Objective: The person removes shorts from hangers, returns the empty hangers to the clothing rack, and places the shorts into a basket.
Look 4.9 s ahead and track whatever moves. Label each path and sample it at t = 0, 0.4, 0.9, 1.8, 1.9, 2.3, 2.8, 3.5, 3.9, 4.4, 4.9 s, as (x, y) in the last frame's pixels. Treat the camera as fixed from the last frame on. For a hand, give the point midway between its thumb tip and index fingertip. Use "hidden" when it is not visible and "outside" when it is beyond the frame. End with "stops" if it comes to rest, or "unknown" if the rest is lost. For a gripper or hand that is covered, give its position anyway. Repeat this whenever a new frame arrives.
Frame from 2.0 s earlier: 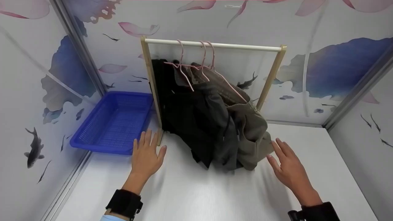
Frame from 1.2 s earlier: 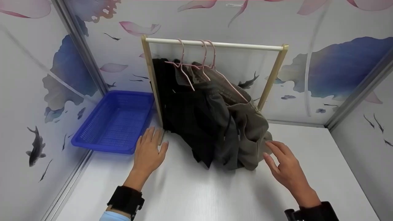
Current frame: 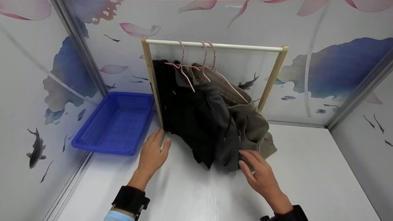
left hand: (169, 134) (171, 133) (175, 129) (180, 123) (181, 122) (182, 120) stops
right hand: (242, 157) (238, 153) (235, 147) (222, 131) (220, 129) (215, 123) (210, 117) (207, 116) (211, 114) (213, 114) (217, 116)

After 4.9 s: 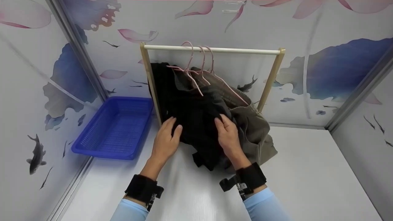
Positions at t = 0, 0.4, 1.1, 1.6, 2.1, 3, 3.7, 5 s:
black shorts: (189, 117) (188, 117) (191, 123) (195, 130) (200, 136) (205, 150) (204, 157) (206, 163)
pink hanger: (186, 76) (185, 76) (191, 86) (198, 95) (205, 105) (205, 132) (204, 144) (212, 149)
right hand: (216, 120) (217, 121) (223, 127) (231, 136) (240, 144) (250, 158) (257, 163) (255, 161)

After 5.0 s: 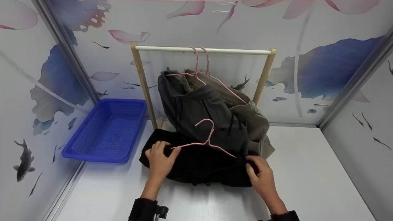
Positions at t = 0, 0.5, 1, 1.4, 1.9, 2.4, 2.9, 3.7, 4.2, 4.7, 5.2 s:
black shorts: (200, 164) (201, 166) (201, 169) (201, 170) (201, 172) (199, 171) (199, 169) stops
pink hanger: (206, 150) (210, 154) (213, 160) (215, 162) (214, 164) (214, 163) (215, 161) (219, 159) (218, 161) stops
left hand: (180, 147) (182, 148) (188, 151) (189, 152) (186, 155) (182, 152) (178, 148) (178, 139) (176, 141) (169, 141) (164, 139)
right hand: (249, 160) (232, 156) (224, 159) (224, 162) (224, 164) (224, 163) (226, 161) (230, 160) (228, 163) stops

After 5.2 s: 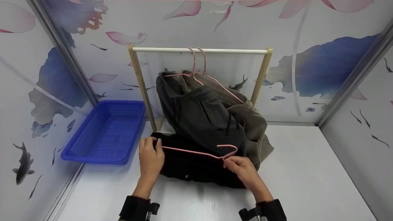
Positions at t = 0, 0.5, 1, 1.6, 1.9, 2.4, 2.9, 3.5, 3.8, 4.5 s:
left hand: (163, 140) (160, 138) (159, 137) (158, 139) (158, 138) (156, 139) (158, 138) (155, 144) stops

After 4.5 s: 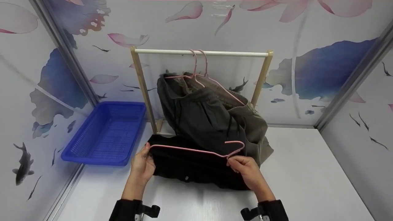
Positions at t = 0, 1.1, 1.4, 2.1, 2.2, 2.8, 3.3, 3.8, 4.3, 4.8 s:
left hand: (154, 143) (168, 144) (172, 151) (166, 150) (167, 151) (168, 154) (173, 158) (170, 156) (173, 157) (174, 159)

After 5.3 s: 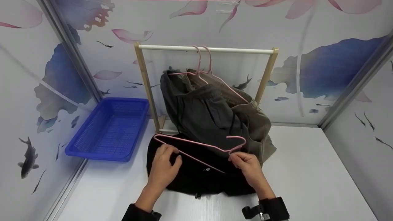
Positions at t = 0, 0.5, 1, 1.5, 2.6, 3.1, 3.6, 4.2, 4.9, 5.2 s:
pink hanger: (220, 158) (218, 159) (217, 159) (215, 160) (205, 155) (198, 152) (193, 150) (187, 147) (188, 146) (190, 142)
left hand: (182, 155) (193, 149) (213, 149) (221, 154) (208, 148) (201, 144) (196, 140) (189, 137) (188, 135) (183, 133)
right hand: (233, 158) (231, 159) (229, 160) (229, 161) (229, 164) (230, 166) (231, 167) (233, 168) (238, 167) (239, 167)

